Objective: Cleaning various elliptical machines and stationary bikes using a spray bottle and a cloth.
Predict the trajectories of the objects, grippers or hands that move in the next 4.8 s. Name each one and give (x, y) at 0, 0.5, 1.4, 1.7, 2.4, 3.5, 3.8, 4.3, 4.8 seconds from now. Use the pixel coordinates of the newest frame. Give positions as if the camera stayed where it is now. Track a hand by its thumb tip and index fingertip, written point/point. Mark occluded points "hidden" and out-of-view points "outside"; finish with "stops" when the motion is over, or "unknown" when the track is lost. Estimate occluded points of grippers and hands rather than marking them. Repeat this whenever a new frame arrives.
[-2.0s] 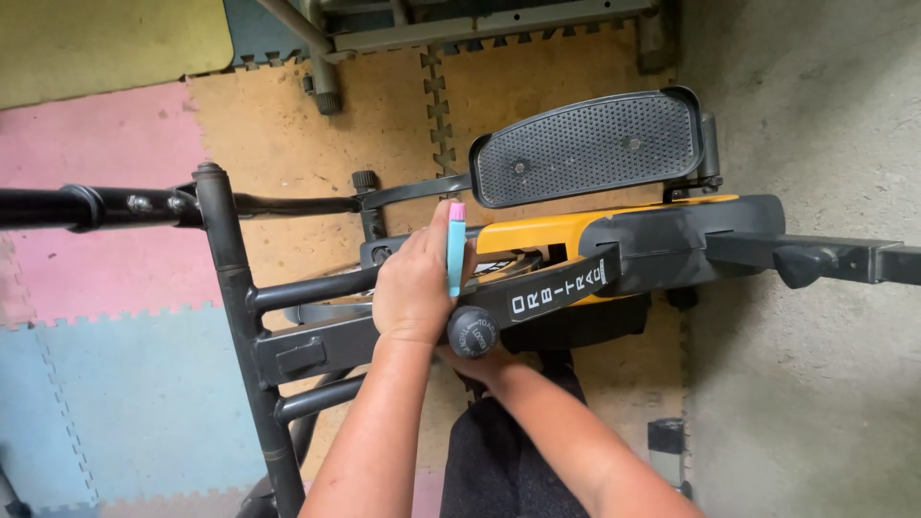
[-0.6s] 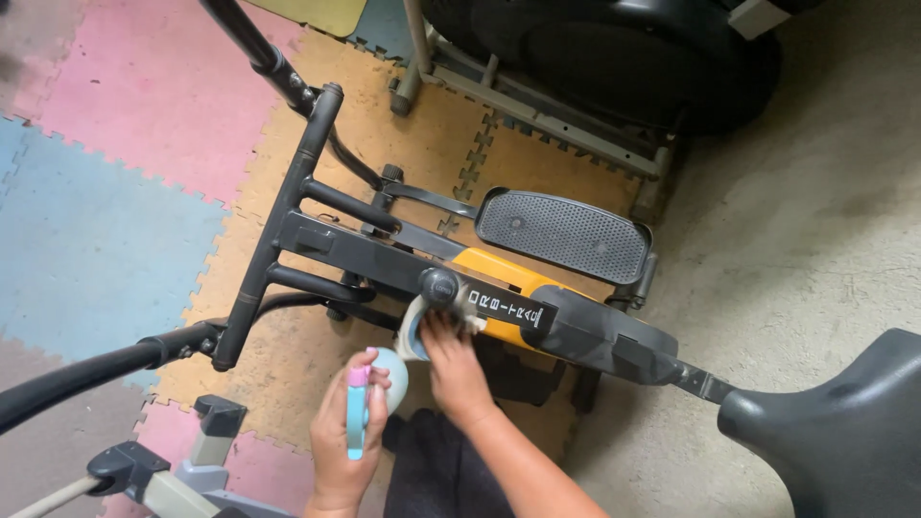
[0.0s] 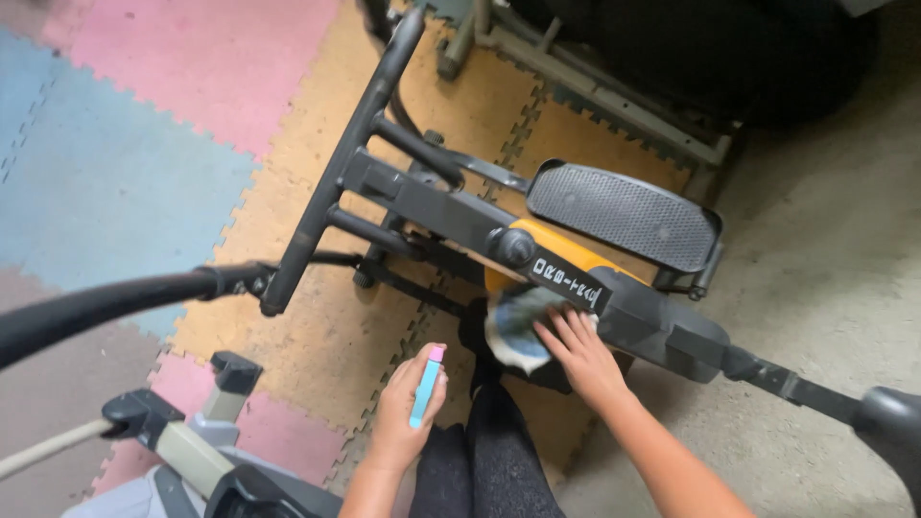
spray bottle with blue trigger head and pink nozzle: (426, 388) (412, 396) (369, 342) (306, 289) (324, 249) (336, 236) (344, 248) (344, 247) (316, 402)
blue and cream cleaning cloth: (524, 325) (432, 274) (569, 264) (320, 176) (442, 241) (437, 149) (319, 99) (325, 104) (233, 226)
left hand: (442, 379)/(438, 346) (428, 383)/(420, 357) (378, 326)/(362, 294) (315, 274)/(280, 231) (336, 234)/(338, 208) (350, 227)/(347, 201) (361, 233)/(342, 187) (359, 233)/(341, 188) (318, 386)/(304, 358)
right hand: (572, 348)/(543, 318) (455, 287)/(434, 263) (604, 286)/(590, 260) (313, 221)/(284, 167) (459, 228)/(434, 222) (432, 136)/(440, 177) (348, 163)/(295, 96) (285, 131)/(309, 123) (213, 274)/(199, 229)

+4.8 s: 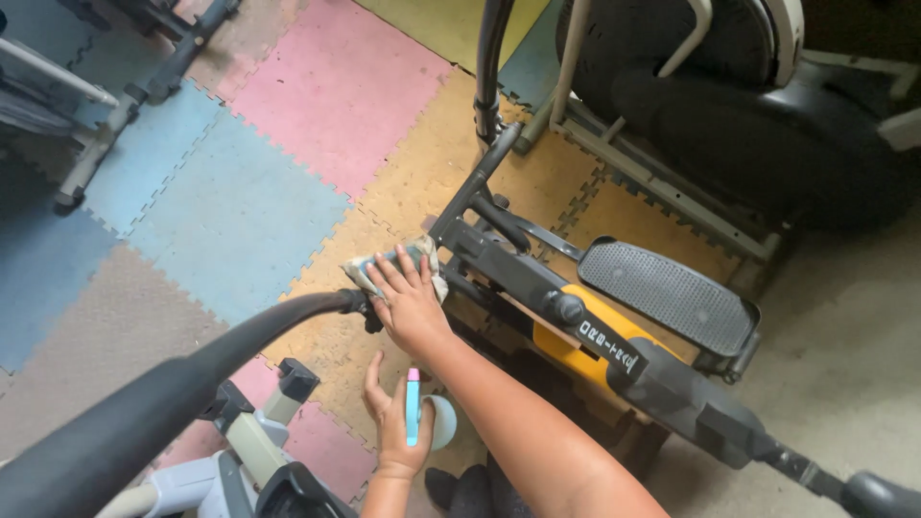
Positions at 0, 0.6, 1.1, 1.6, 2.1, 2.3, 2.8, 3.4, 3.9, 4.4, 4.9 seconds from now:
spray bottle with blue trigger head and pink nozzle: (424, 414) (359, 497) outside outside outside outside outside outside outside outside outside
blue and cream cleaning cloth: (391, 270) (352, 366) (392, 457) outside (157, 384) (343, 276) (280, 288) (369, 254) (371, 279) (242, 400) hidden
left hand: (427, 402)/(421, 378) (366, 480)/(367, 446) outside outside unknown
right hand: (372, 302)/(369, 269) (386, 339)/(345, 335) (432, 449)/(402, 442) outside/(400, 498) (259, 379)/(59, 325) (327, 235)/(275, 234) (306, 272)/(241, 286) (381, 259)/(359, 273) (329, 246)/(312, 262) (253, 463)/(176, 206) unknown

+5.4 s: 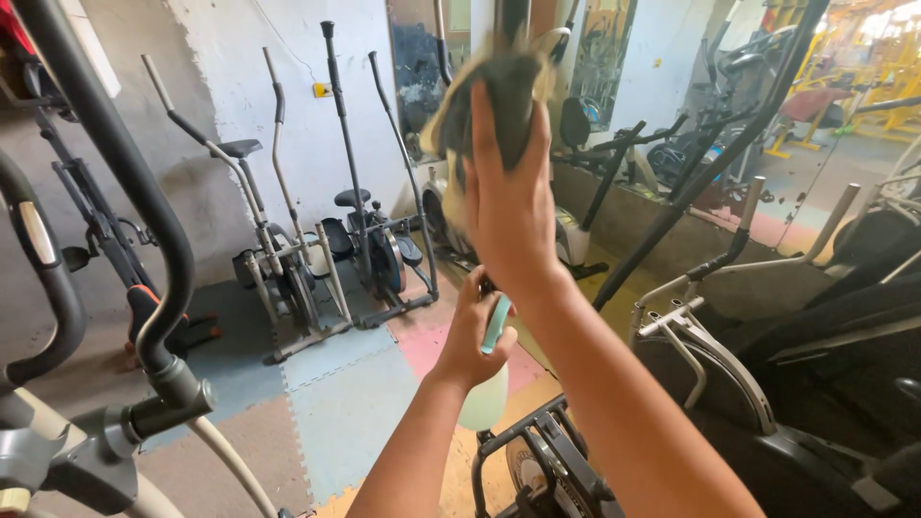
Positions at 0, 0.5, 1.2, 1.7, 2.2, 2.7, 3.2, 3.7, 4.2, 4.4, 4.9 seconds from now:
spray bottle with blue trigger head and pink nozzle: (486, 371) (476, 375) (475, 481) outside outside outside (444, 494) (413, 464) (439, 410) (465, 401) (452, 375)
blue and cream cleaning cloth: (486, 122) (471, 138) (505, 323) (481, 470) (514, 354) (519, 396) (529, 426) (523, 435) (478, 405) (500, 394) (505, 364)
left hand: (505, 328)/(508, 311) (492, 338)/(500, 326) (486, 442)/(486, 403) outside/(501, 504) outside/(490, 494) (482, 516)/(471, 493) (456, 486)/(453, 464) (426, 462)/(428, 441) (446, 414)/(454, 399) (470, 406)/(476, 396) (467, 395)/(489, 382)
right hand: (471, 161)/(477, 90) (492, 139)/(482, 131) (496, 339)/(524, 307) (506, 473)/(487, 482) (516, 378)/(486, 357) (511, 420)/(512, 415) (510, 444)/(513, 436) (508, 449)/(510, 441) (482, 406)/(491, 408) (514, 387)/(500, 389) (517, 367)/(512, 361)

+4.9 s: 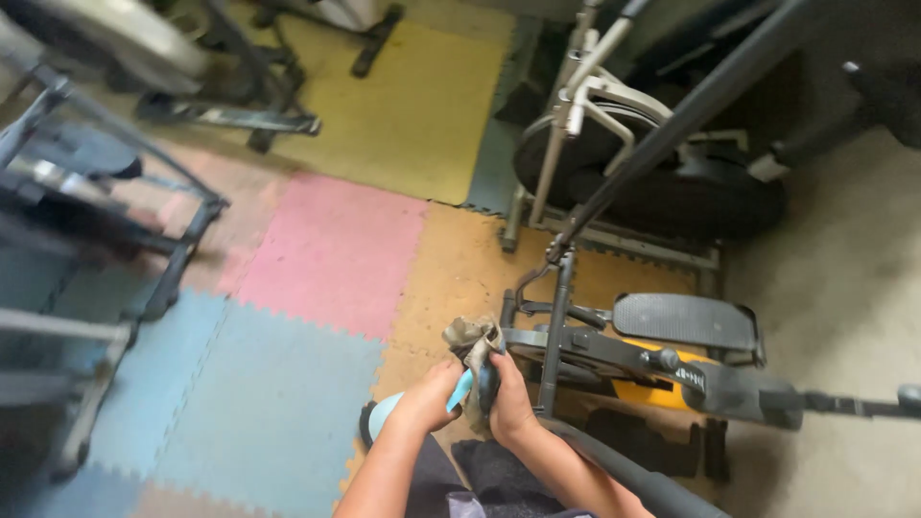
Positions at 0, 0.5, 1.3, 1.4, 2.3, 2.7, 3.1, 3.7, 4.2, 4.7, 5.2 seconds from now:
spray bottle with blue trigger head and pink nozzle: (420, 406) (402, 353) (491, 297) (494, 292) (464, 226) (489, 164) (562, 75) (572, 117) (572, 135) (582, 77) outside
blue and cream cleaning cloth: (478, 357) (469, 345) (595, 376) (594, 375) (513, 301) (536, 294) (561, 159) (560, 230) (549, 251) (561, 253) (893, 12)
left hand: (457, 414)/(464, 376) (419, 380)/(441, 359) (491, 316)/(524, 312) (489, 311)/(523, 309) (455, 232)/(484, 245) (486, 171)/(509, 179) (562, 88)/(590, 84) (567, 135)/(601, 137) (571, 148)/(596, 154) (593, 91)/(613, 97) outside
right hand: (497, 353)/(479, 344) (496, 355)/(478, 344) (578, 362)/(611, 376) (579, 361)/(611, 377) (503, 297)/(521, 299) (509, 290)/(544, 277) (548, 166)/(606, 176) (565, 199)/(589, 220) (546, 235)/(578, 250) (567, 259)/(580, 268) (825, 30)/outside

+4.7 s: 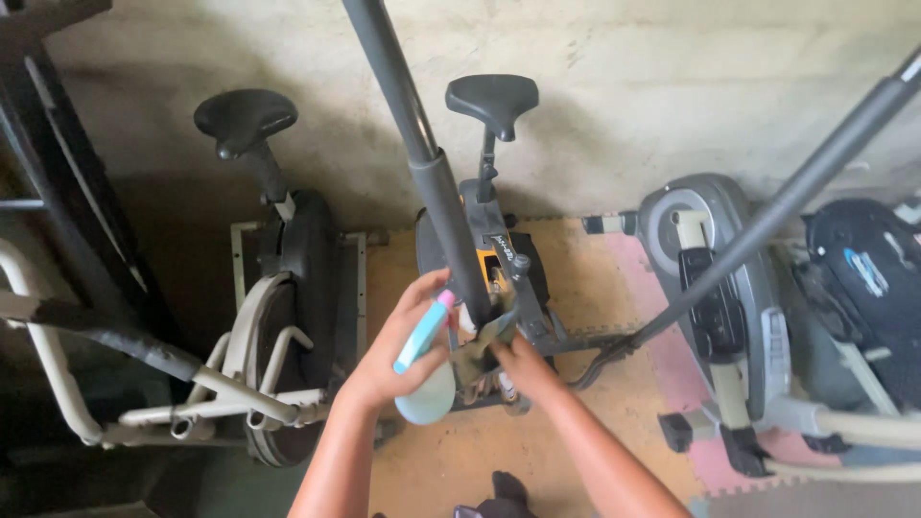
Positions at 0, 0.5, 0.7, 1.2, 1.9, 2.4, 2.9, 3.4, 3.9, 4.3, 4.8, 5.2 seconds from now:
spray bottle with blue trigger head and pink nozzle: (424, 367) (383, 229) (374, 233) (435, 264) (450, 259) (451, 255) (437, 259) (403, 285) (395, 277) (412, 332) (435, 435) (399, 468)
blue and cream cleaning cloth: (482, 350) (441, 137) (445, 153) (488, 315) (495, 269) (504, 339) (527, 267) (465, 103) outside (389, 81) (434, 336) (454, 391)
left hand: (439, 350)/(449, 327) (390, 196)/(375, 106) (390, 197)/(393, 87) (463, 223)/(470, 203) (466, 224)/(483, 193) (467, 226)/(480, 203) (453, 238)/(469, 215) (424, 259)/(440, 239) (414, 252)/(444, 207) (439, 322)/(460, 285) (460, 431)/(467, 412) (419, 462)/(432, 433)
right hand: (492, 342)/(486, 330) (438, 174)/(481, 92) (421, 199)/(465, 108) (477, 329)/(511, 297) (506, 224)/(466, 228) (500, 289)/(477, 300) (552, 280)/(525, 291) (453, 109)/(517, 64) outside (384, 88)/(440, 60) (430, 346)/(465, 305) (446, 406)/(453, 378)

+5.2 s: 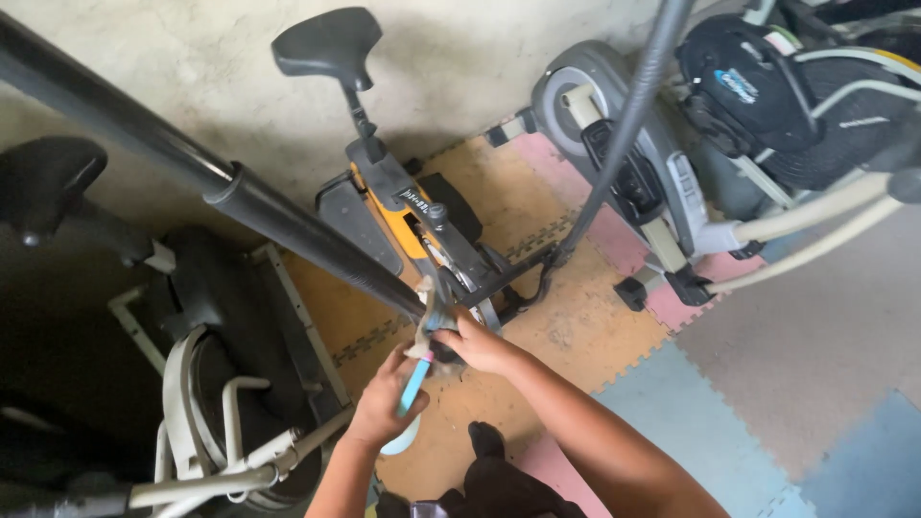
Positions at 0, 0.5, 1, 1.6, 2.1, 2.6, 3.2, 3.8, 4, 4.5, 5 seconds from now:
spray bottle with blue trigger head and pink nozzle: (406, 409) (406, 386) (375, 423) outside outside (234, 515) (275, 396) (238, 344) (195, 347) (188, 353) (173, 293)
blue and cream cleaning cloth: (435, 319) (442, 321) (450, 358) (235, 438) (151, 492) (287, 429) (281, 317) (227, 252) (201, 250) (140, 266) (112, 215)
left hand: (424, 397)/(427, 365) (418, 390)/(405, 354) (394, 405)/(385, 385) (274, 493)/(257, 470) outside (250, 504)/(223, 481) (275, 367)/(243, 358) (251, 325)/(229, 317) (220, 322)/(205, 317) (208, 319)/(192, 311) (188, 274)/(167, 262)
right hand: (432, 337)/(429, 308) (436, 287)/(419, 296) (449, 314)/(420, 328) (253, 434)/(229, 416) (181, 507)/(167, 459) (281, 434)/(282, 426) (281, 302)/(266, 319) (238, 206)/(212, 240) (219, 213)/(189, 244) (149, 237)/(129, 269) (116, 184)/(107, 213)

